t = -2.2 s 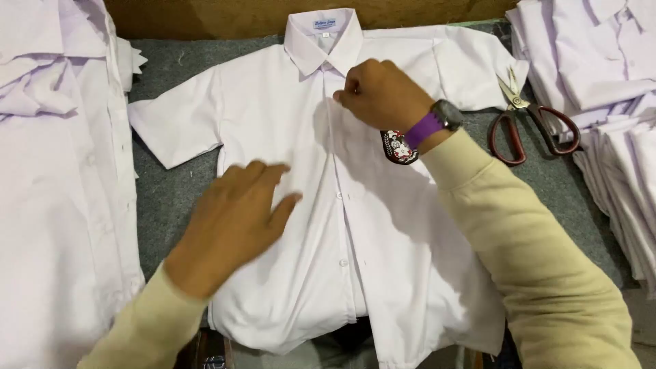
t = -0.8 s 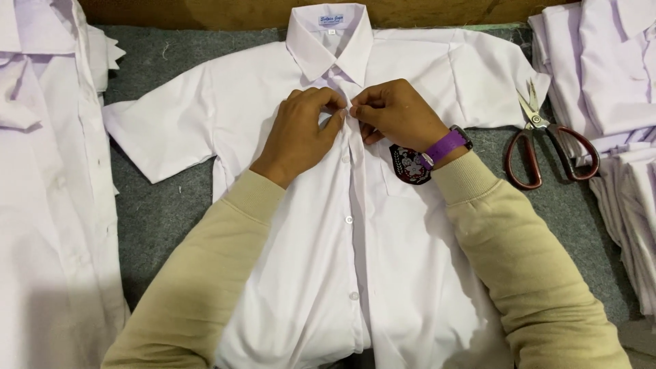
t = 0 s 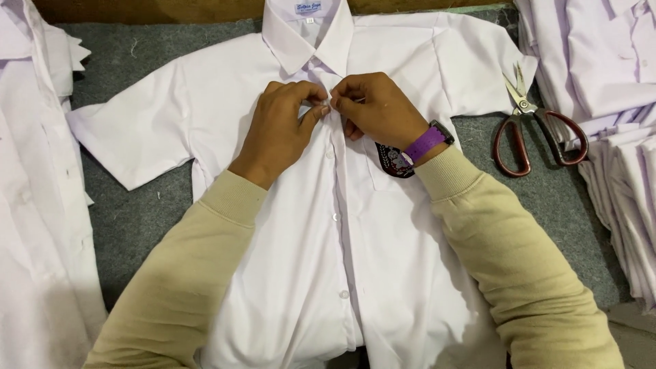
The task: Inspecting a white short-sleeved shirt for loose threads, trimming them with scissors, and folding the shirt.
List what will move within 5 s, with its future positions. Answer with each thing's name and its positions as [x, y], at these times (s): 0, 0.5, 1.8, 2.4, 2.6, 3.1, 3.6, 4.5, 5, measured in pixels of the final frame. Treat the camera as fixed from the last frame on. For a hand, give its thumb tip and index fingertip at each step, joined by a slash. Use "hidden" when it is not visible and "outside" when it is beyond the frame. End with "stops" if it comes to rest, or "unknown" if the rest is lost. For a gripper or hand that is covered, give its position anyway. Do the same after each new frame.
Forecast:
white short-sleeved shirt: [333, 187] [331, 186] [329, 188] [330, 188] [331, 188] [330, 188] [332, 191] [333, 194] [339, 201]
left hand: [321, 108]/[324, 100] [316, 99]/[321, 94] [317, 102]/[317, 99] [315, 106]/[317, 100] [316, 107]/[317, 101] [319, 106]/[321, 100] [319, 106]/[303, 86] [315, 113]/[302, 82] [336, 190]/[367, 179]
right hand: [336, 103]/[332, 107] [328, 111]/[328, 105] [327, 115]/[326, 105] [329, 116]/[328, 107] [328, 116]/[328, 106] [330, 114]/[330, 105] [330, 113]/[329, 104] [334, 113]/[328, 110] [327, 61]/[327, 28]

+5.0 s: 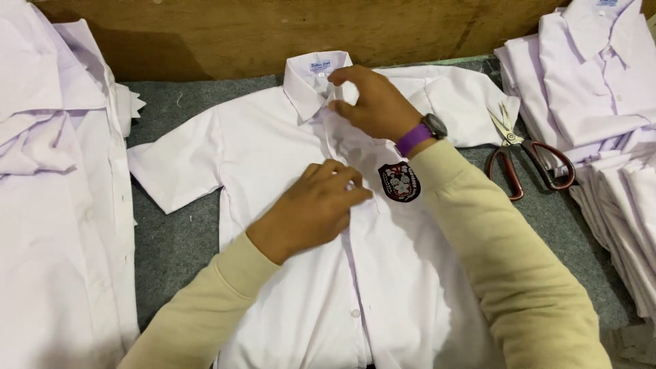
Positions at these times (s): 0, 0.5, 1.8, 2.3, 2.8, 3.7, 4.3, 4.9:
left hand: [340, 206]/[367, 196] [362, 209]/[375, 221] [424, 354]/[422, 351] unknown
right hand: [333, 103]/[332, 78] [313, 107]/[332, 103] [312, 94]/[320, 85] [311, 93]/[318, 86] [320, 97]/[326, 99] [350, 183]/[351, 189] [349, 182]/[347, 187] [348, 187]/[342, 180]

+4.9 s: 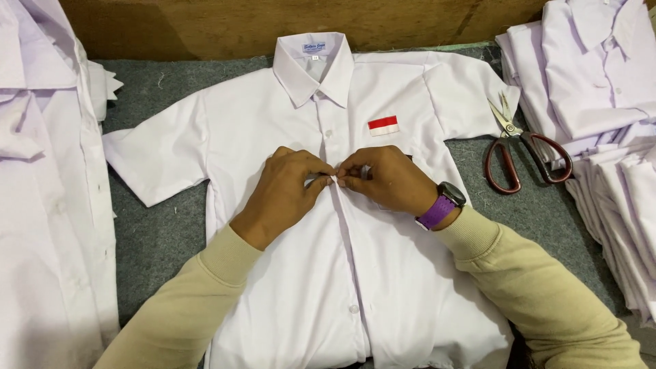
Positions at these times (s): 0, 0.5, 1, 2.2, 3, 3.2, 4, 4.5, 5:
left hand: [324, 179]/[332, 176] [326, 180]/[325, 178] [331, 182]/[327, 178] [330, 186]/[330, 168] [357, 260]/[382, 248] [370, 292]/[400, 269] [405, 359]/[426, 353] [408, 361]/[400, 363] [336, 231]/[334, 228]
right hand: [347, 181]/[341, 174] [345, 184]/[344, 183] [357, 197]/[353, 196] [340, 174]/[343, 186] [355, 102]/[348, 92] [303, 89]/[318, 59] [307, 80]/[317, 77] [305, 69]/[308, 62] [359, 236]/[365, 239]

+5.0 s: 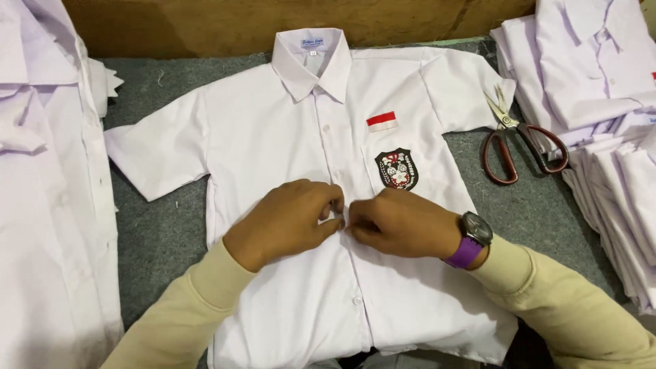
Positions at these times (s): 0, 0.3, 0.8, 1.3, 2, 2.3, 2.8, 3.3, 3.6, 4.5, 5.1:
left hand: [335, 222]/[333, 220] [339, 235]/[343, 222] [344, 226]/[345, 221] [344, 232]/[346, 225] [351, 225]/[352, 225] [349, 224]/[349, 228] [351, 224]/[353, 225] [347, 221]/[350, 228] [342, 226]/[350, 219] [345, 231]/[350, 226] [345, 231]/[346, 226]

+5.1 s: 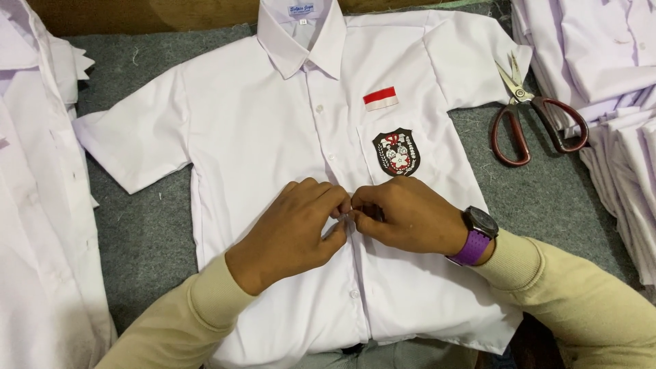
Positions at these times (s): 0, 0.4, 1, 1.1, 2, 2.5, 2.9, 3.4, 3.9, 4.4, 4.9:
right hand: [355, 215]/[364, 219] [353, 215]/[362, 218] [353, 217]/[362, 218] [353, 216]/[361, 217] [362, 215]/[361, 219] [358, 220]/[357, 216] [354, 214]/[357, 212] [354, 211]/[355, 210] [357, 224]/[353, 211] [354, 223]/[363, 214] [363, 217]/[369, 214]

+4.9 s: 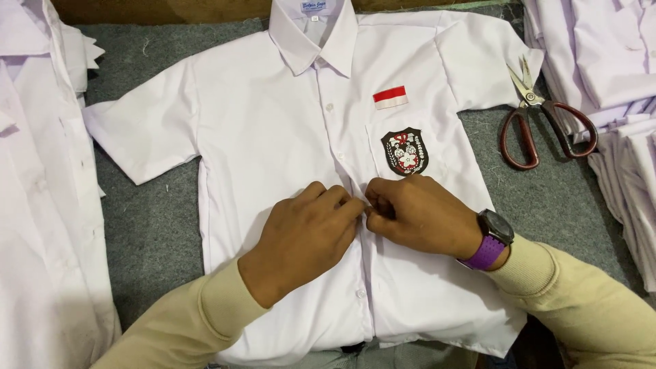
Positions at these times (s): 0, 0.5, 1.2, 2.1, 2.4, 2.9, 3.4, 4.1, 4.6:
left hand: [349, 221]/[353, 215] [350, 223]/[351, 212] [344, 209]/[340, 196] [336, 212]/[346, 209] [334, 213]/[337, 217] [336, 220]/[333, 218] [336, 217]/[334, 224] [335, 220]/[335, 219] [346, 218]/[343, 225]
right hand: [369, 216]/[376, 213] [368, 221]/[369, 218] [368, 222]/[365, 218] [360, 220]/[353, 215] [358, 223]/[354, 217] [361, 221]/[357, 214] [361, 222]/[358, 218] [354, 223]/[363, 221] [358, 219]/[368, 220]

